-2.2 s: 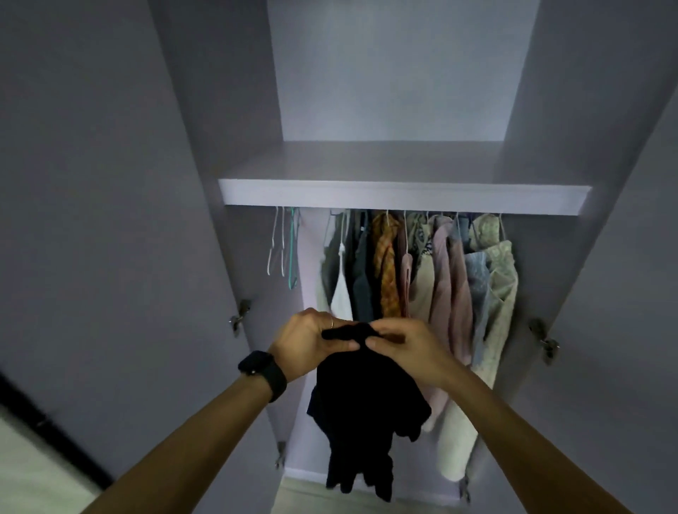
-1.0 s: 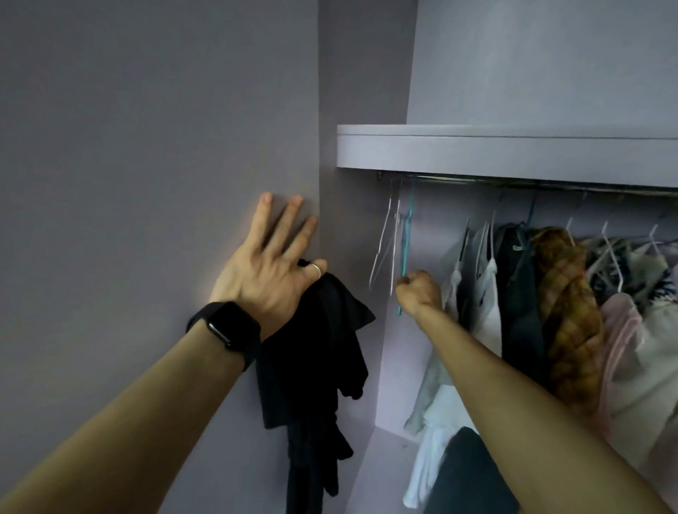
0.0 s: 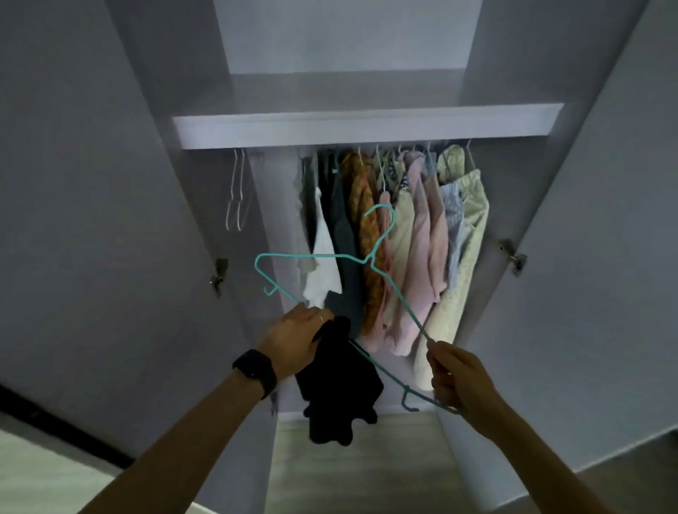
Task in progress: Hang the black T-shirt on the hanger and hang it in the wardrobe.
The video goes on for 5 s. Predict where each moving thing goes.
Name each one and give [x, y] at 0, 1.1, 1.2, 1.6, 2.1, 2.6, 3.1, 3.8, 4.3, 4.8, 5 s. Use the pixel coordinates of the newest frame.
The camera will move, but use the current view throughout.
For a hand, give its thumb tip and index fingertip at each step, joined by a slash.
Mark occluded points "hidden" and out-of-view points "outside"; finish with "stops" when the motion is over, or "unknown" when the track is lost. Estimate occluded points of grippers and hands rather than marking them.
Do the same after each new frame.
black T-shirt: [339, 384] [339, 278] [345, 276] [346, 264] [323, 255] [379, 292] [335, 325] [350, 351] [272, 281] [284, 239] [291, 243]
teal hanger: [355, 302] [507, 115] [503, 79] [417, 62] [362, 177] [359, 179] [348, 190] [304, 273] [267, 210] [281, 176] [282, 192]
left hand: [319, 331]/[328, 320] [344, 198]/[346, 195] [342, 178]/[343, 174] [309, 103]/[315, 102] [193, 110]/[197, 108] [326, 189]/[323, 174] [335, 182]/[328, 194] [271, 256]/[268, 237] [199, 219]/[197, 189] [201, 214]/[199, 183] [200, 216]/[195, 182]
right hand: [430, 346]/[439, 372] [560, 130]/[551, 173] [555, 97]/[542, 143] [457, 116]/[461, 140] [405, 181]/[407, 211] [347, 158]/[380, 184] [404, 204]/[414, 221] [341, 291]/[342, 290] [277, 228]/[281, 231] [279, 193]/[292, 189] [283, 210]/[296, 206]

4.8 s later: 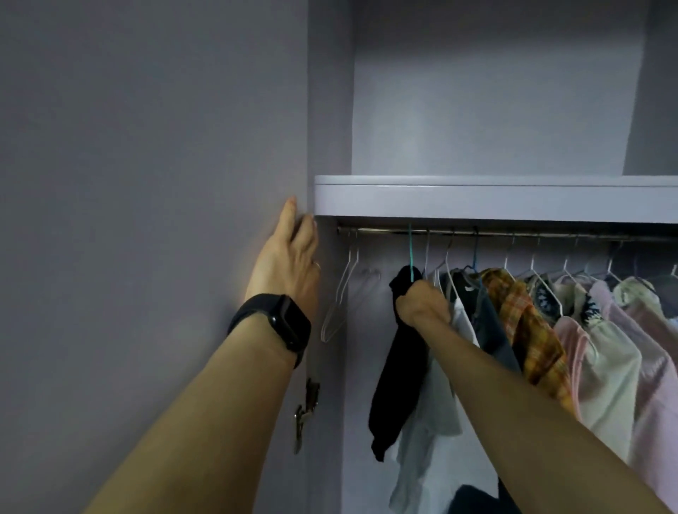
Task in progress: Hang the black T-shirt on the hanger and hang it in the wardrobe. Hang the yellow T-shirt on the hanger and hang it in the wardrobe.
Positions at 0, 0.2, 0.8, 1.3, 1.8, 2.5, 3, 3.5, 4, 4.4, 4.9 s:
black T-shirt: [400, 366] [409, 375] [393, 354] [420, 325] [420, 325] hidden hidden hidden hidden hidden hidden
teal hanger: [411, 273] [407, 295] [414, 268] [432, 248] hidden hidden hidden hidden hidden hidden hidden
left hand: [316, 288]/[324, 249] [314, 291]/[319, 247] [316, 295]/[322, 249] [330, 309]/[319, 281] unknown
right hand: [403, 296]/[418, 296] [403, 322]/[418, 322] [408, 290]/[421, 290] [450, 344]/[464, 326] unknown

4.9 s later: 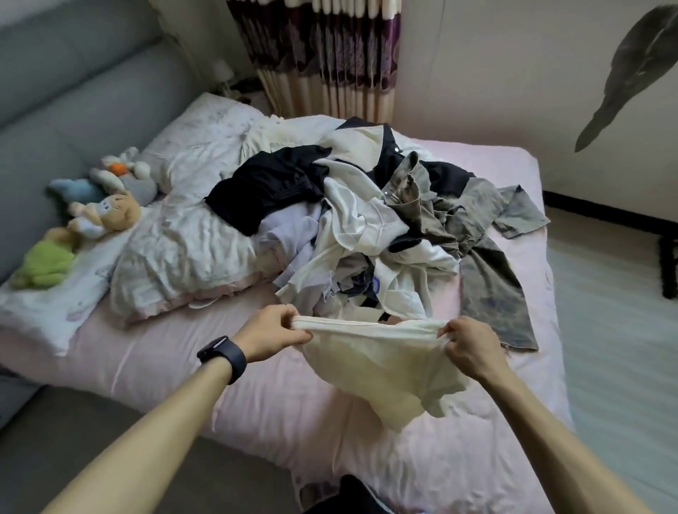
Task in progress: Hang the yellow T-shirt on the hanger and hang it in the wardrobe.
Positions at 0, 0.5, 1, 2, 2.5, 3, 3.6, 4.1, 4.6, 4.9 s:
pale yellow T-shirt: [381, 360] [325, 357] [267, 417] [219, 462] [223, 482] [223, 390] outside outside hidden hidden
left hand: [311, 337]/[296, 334] [236, 343]/[223, 333] [181, 419]/[154, 427] [197, 372]/[194, 360] [150, 403]/[149, 350] [128, 410]/[118, 417] outside unknown
right hand: [452, 341]/[437, 339] [374, 301]/[378, 284] [345, 327]/[354, 320] [192, 360]/[199, 386] [212, 353]/[222, 361] [173, 266]/[192, 270] outside outside outside unknown

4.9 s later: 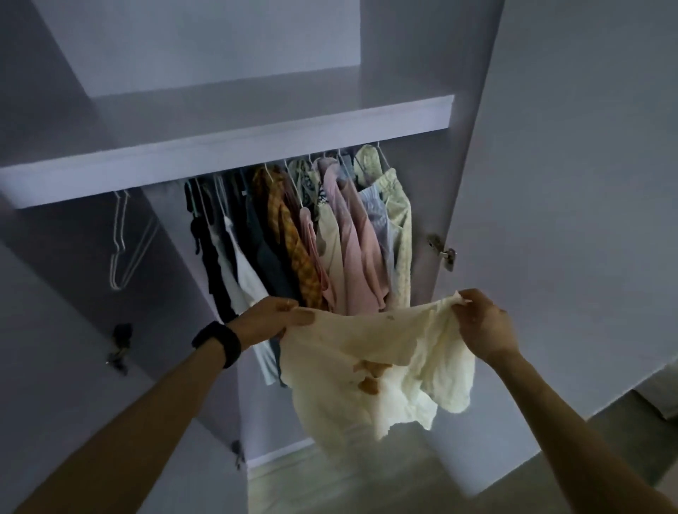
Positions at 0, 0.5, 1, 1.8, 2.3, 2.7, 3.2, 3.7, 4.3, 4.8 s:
pale yellow T-shirt: [371, 371] [350, 374] [310, 399] [120, 381] [106, 386] [102, 389] [115, 408] [263, 433] [345, 463] [360, 418]
white wire hanger: [131, 244] [131, 244] [131, 244] [131, 244] [129, 223] [140, 221] [179, 239] [285, 343] [394, 379] [413, 377]
left hand: [320, 314]/[299, 320] [269, 335]/[259, 330] [270, 342]/[255, 342] [57, 292]/[59, 265] [50, 314]/[49, 278] [49, 314]/[42, 280] [78, 309]/[84, 303] [242, 355]/[249, 368] [347, 363]/[336, 380] [352, 346]/[355, 348]
right hand: [460, 306]/[457, 295] [391, 301]/[397, 291] [309, 336]/[305, 333] [142, 254]/[146, 259] [117, 269]/[121, 271] [136, 239]/[147, 245] [206, 261]/[214, 281] [343, 399]/[362, 426] [398, 316]/[387, 328] [359, 359]/[371, 364]

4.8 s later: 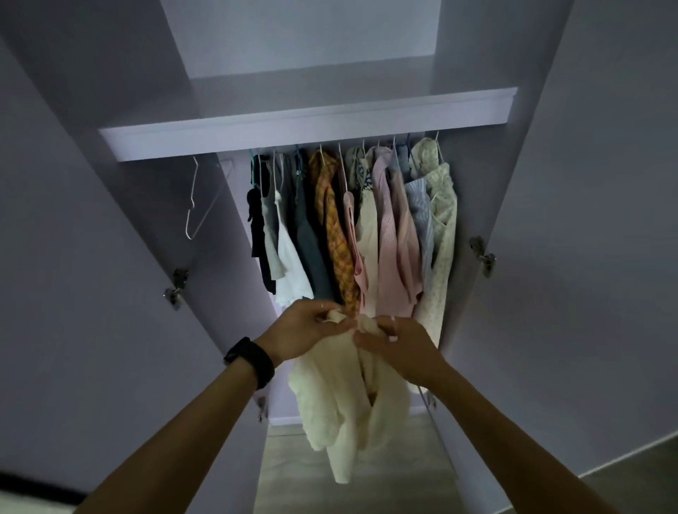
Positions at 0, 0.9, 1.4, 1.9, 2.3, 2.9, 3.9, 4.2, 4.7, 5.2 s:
pale yellow T-shirt: [344, 387] [342, 388] [315, 359] [325, 308] [331, 334] [335, 326] [333, 366] [299, 370] [269, 373] [265, 375]
white wire hanger: [408, 366] [463, 403] [445, 208] [372, 224] [345, 239] [342, 234] [338, 246] [302, 257] [262, 279] [232, 256]
left hand: [351, 321]/[353, 324] [293, 304]/[296, 320] [349, 244]/[352, 251] [267, 147]/[264, 175] [257, 193]/[259, 203] [258, 204]/[267, 212] [288, 243]/[283, 262] [275, 256]/[277, 265] [251, 260]/[249, 273] [187, 262]/[185, 234]
right hand: [357, 335]/[368, 343] [426, 329]/[435, 334] [490, 214]/[504, 232] [402, 229]/[404, 247] [343, 202]/[372, 222] [328, 201]/[359, 219] [347, 215]/[341, 228] [375, 271]/[382, 295] [330, 298]/[325, 300] [266, 290]/[278, 303]

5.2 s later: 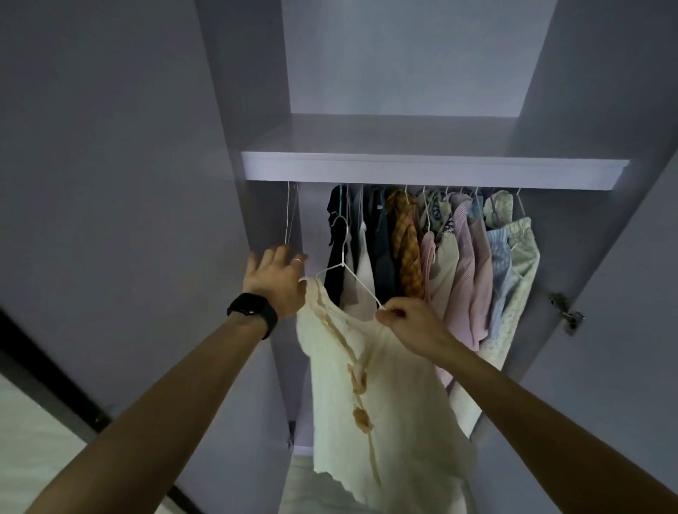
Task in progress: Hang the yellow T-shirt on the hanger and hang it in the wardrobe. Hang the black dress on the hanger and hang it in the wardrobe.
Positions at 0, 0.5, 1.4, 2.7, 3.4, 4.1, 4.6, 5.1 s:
pale yellow T-shirt: [371, 397] [323, 342] [313, 297] [379, 369] hidden hidden hidden hidden
white wire hanger: [344, 278] [316, 246] [318, 211] hidden hidden hidden hidden hidden
left hand: [306, 277]/[304, 251] [258, 269]/[252, 232] [254, 263]/[257, 231] outside unknown
right hand: [378, 314]/[387, 329] [325, 269]/[321, 278] [315, 226]/[328, 222] outside unknown

